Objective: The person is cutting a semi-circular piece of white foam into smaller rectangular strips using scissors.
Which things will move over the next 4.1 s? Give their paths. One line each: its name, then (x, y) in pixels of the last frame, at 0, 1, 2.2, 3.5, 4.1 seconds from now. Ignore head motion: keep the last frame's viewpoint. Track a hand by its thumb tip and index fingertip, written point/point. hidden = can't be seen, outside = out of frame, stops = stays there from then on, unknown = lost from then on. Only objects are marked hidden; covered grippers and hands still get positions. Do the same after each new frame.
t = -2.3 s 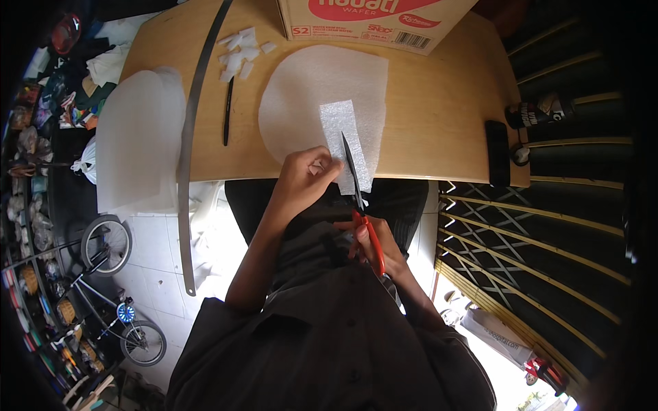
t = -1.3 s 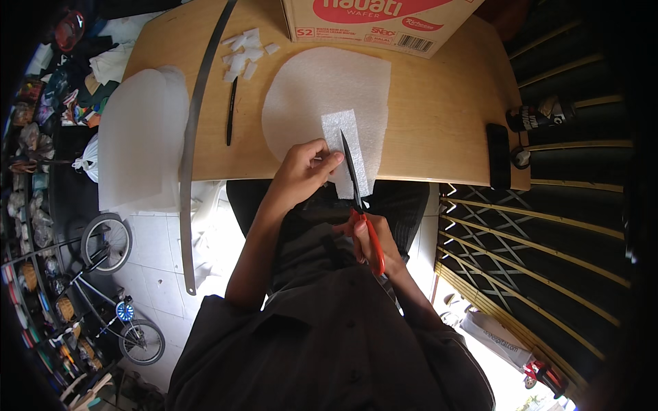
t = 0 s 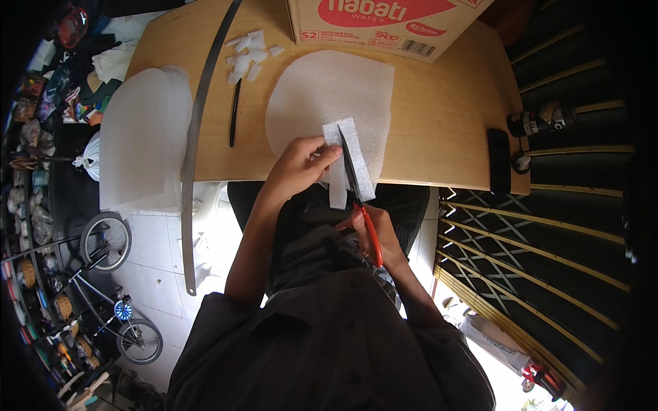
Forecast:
red-handled scissors: (359, 198) (366, 188) (350, 205) (368, 213) (356, 207)
white foam strip: (343, 161) (336, 164) (352, 146) (339, 134) (341, 155)
left hand: (341, 149)/(333, 165) (325, 136)/(320, 150) (328, 157)/(316, 171) (329, 149)/(324, 134) (322, 171)/(322, 156)
right hand: (356, 210)/(350, 231) (359, 195)/(356, 221) (342, 221)/(341, 227) (370, 233)/(360, 237) (348, 216)/(344, 228)

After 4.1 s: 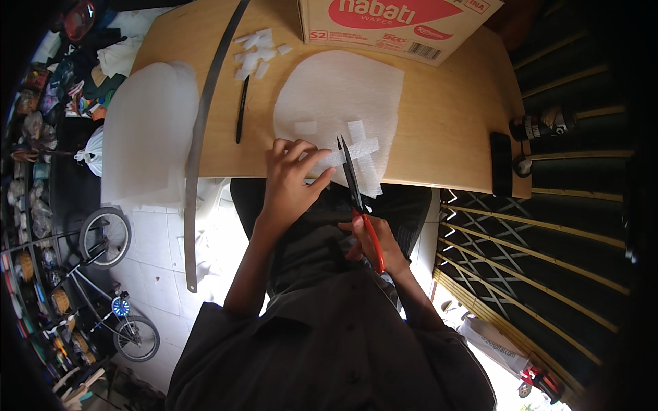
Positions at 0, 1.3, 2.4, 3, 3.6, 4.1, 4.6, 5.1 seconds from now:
red-handled scissors: (360, 207) (380, 210) (371, 221) (368, 214) (366, 211) (385, 221) (382, 218) (380, 215)
white foam strip: (347, 154) (326, 123) hidden hidden hidden hidden hidden hidden
white foam strip: (366, 162) (366, 162) (371, 153) (372, 157) (375, 151) (373, 152) (376, 162) (374, 165)
left hand: (327, 170)/(328, 154) (324, 133)/(320, 118) (343, 169)/(343, 156) (345, 173)/(344, 158) (328, 161)/(327, 146) (358, 170)/(355, 150) (353, 175)/(353, 160) (356, 177)/(355, 162)
right hand: (352, 215)/(347, 228) (379, 230)/(368, 234) (367, 233)/(362, 246) (360, 223)/(362, 246) (361, 222)/(357, 244) (391, 241)/(368, 245) (385, 232)/(372, 244) (374, 220)/(377, 247)

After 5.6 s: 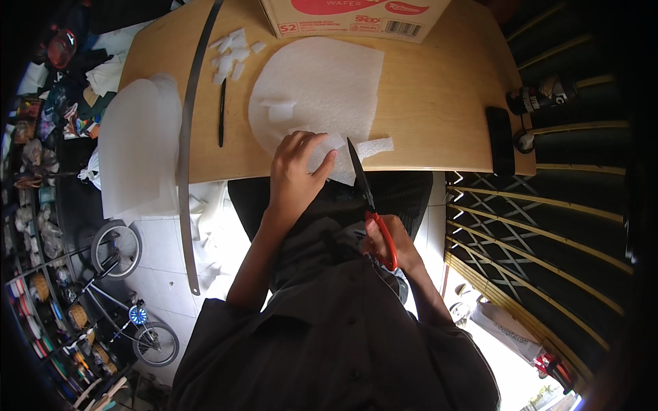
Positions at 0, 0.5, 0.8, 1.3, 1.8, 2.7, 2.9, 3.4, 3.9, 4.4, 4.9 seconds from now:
red-handled scissors: (370, 204) (390, 216) (395, 222) (391, 203) (388, 201) (399, 197) (416, 200) (415, 205) (418, 201) (416, 200) (408, 201)
white foam strip: (374, 147) (374, 147) (375, 146) (381, 151) (382, 147) (389, 144) (389, 144) (396, 148) hidden hidden hidden
small white foam pieces: (279, 110) (301, 125) (292, 122) (292, 122) (292, 122) (310, 119) (311, 106) (394, 146) (406, 148) (293, 50) (230, 62)
left hand: (332, 154)/(325, 139) (316, 133)/(310, 108) (363, 158)/(365, 137) (373, 166)/(371, 147) (368, 161)/(369, 143) (313, 130)/(306, 113) (313, 113)/(302, 105) (398, 156)/(389, 147) (395, 155)/(393, 146) (300, 56)/(291, 48) (233, 65)/(225, 56)
right hand: (365, 219)/(369, 242) (388, 235)/(383, 248) (393, 239)/(392, 249) (389, 208)/(382, 237) (382, 206)/(391, 238) (395, 208)/(385, 224) (412, 208)/(399, 232) (418, 213)/(400, 237) (417, 211)/(408, 243) (412, 208)/(401, 236) (401, 212)/(390, 227)

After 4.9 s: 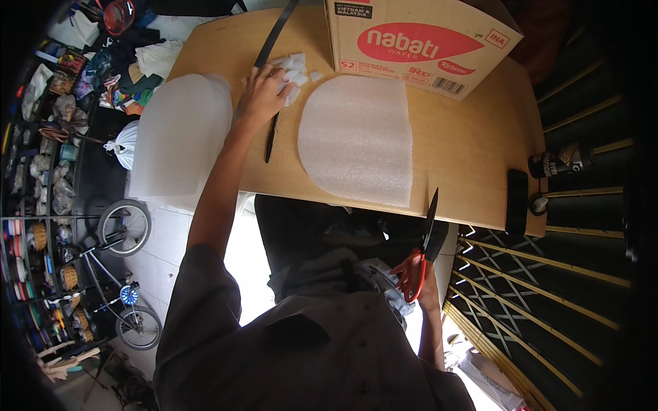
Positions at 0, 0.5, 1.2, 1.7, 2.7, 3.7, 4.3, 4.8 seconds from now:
red-handled scissors: (424, 246) (415, 264) (417, 249) (410, 256) (405, 251) (403, 248) (403, 242) (408, 233)
left hand: (289, 85)/(282, 74) (263, 93)/(263, 80) (289, 89)/(283, 73) (381, 208)/(383, 176) (381, 216)/(388, 196) (377, 212)/(390, 200) (379, 213)/(390, 202) (380, 215)/(392, 205)
right hand: (416, 255)/(403, 267) (401, 273)/(387, 279) (401, 261)/(389, 266) (410, 271)/(393, 273) (399, 259)/(391, 275) (397, 255)/(393, 285) (401, 248)/(388, 272) (402, 236)/(395, 270)

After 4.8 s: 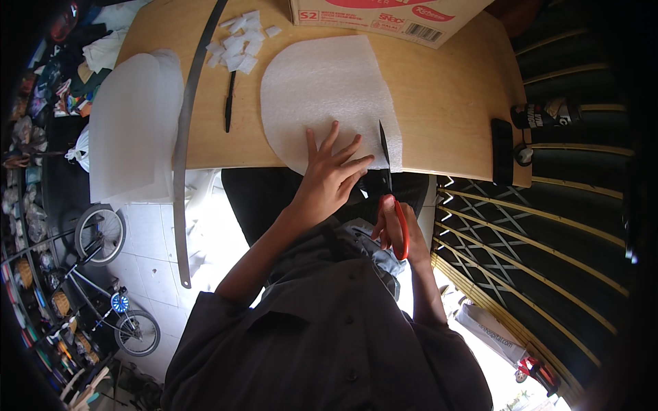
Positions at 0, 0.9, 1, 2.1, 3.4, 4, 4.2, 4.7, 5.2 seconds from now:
red-handled scissors: (391, 190) (389, 186) (389, 186) (388, 185) (392, 177) (386, 178) (376, 194) (395, 227) (399, 221)
semi-circular white foam sheet: (329, 106) (330, 106) (330, 106) (330, 106) (339, 113) (338, 104) (322, 96) (324, 96) (342, 109)
left hand: (358, 173)/(371, 161) (353, 174)/(369, 163) (354, 175)/(369, 164) (356, 166)/(366, 160) (359, 176)/(367, 169) (348, 163)/(353, 155) (322, 146)/(332, 138) (318, 136)/(319, 130) (347, 160)/(352, 148)
right hand: (386, 194)/(381, 231) (385, 190)/(381, 228) (386, 188)/(382, 229) (383, 193)/(379, 229) (391, 177)/(380, 216) (382, 183)/(374, 214) (374, 206)/(366, 225) (398, 241)/(380, 258) (407, 237)/(383, 255)

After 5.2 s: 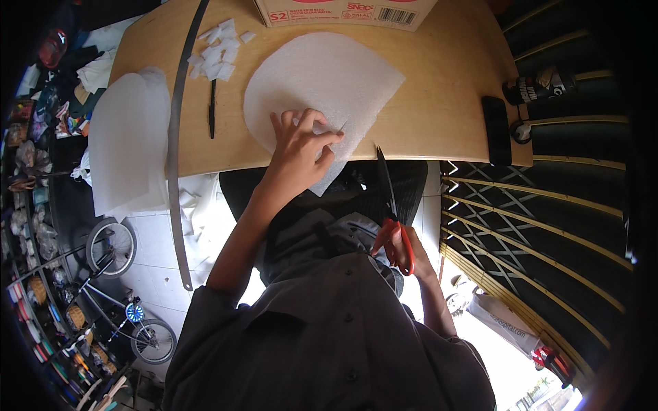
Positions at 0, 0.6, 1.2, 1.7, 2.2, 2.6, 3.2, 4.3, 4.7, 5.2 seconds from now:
red-handled scissors: (393, 212) (394, 208) (383, 197) (381, 196) (377, 198) (377, 198) (380, 208) (370, 210) stops
semi-circular white foam sheet: (319, 103) (329, 99) (332, 101) (336, 94) stops
wide white foam rectangle: hidden hidden hidden hidden hidden (335, 153) (297, 138) (328, 132) (332, 126) (332, 125)
left hand: (333, 154)/(336, 141) (348, 144)/(337, 140) (347, 149)/(339, 146) (347, 148)/(339, 144) (350, 160)/(341, 144) (338, 161)/(336, 147) (287, 111)/(297, 116) (335, 134)/(324, 133) (338, 131)/(323, 142) (340, 130)/(326, 144)
right hand: (400, 227)/(380, 248) (395, 225)/(383, 239) (382, 205)/(381, 235) (376, 204)/(384, 240) (371, 209)/(373, 231) (375, 210)/(371, 231) (382, 224)/(378, 246) (376, 235)/(361, 232) (367, 225)/(364, 237) (365, 224)/(364, 239)

